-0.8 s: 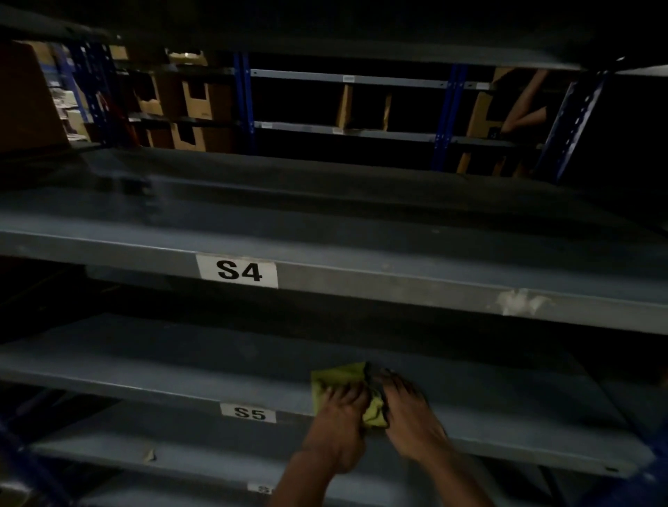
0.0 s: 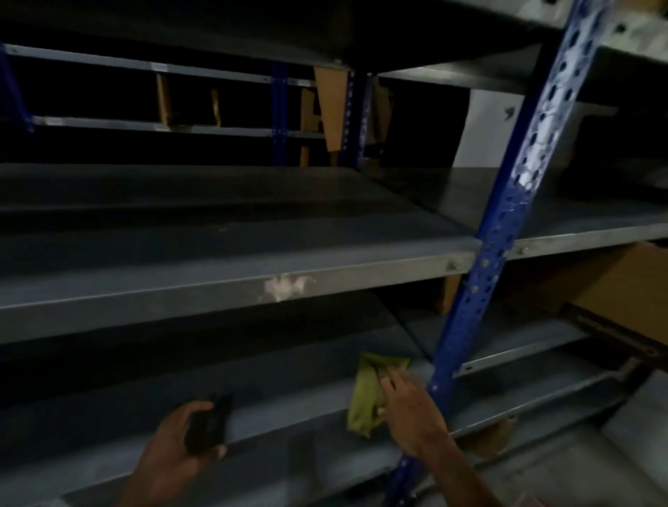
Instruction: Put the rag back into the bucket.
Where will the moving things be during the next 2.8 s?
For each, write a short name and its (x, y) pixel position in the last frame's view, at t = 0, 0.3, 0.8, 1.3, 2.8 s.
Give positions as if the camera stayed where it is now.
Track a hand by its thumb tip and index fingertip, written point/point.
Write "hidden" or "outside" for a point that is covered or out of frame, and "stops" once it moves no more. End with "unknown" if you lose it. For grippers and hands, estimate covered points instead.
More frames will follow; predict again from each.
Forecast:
green rag: (372, 392) (371, 397) (363, 458) outside outside
small dark scrap: (208, 424) (294, 417) hidden hidden hidden
left hand: (223, 465)/(212, 415) (307, 446)/(305, 411) (358, 451)/(357, 436) outside outside
right hand: (381, 414)/(379, 381) (387, 404)/(373, 379) (370, 455)/(363, 419) outside outside

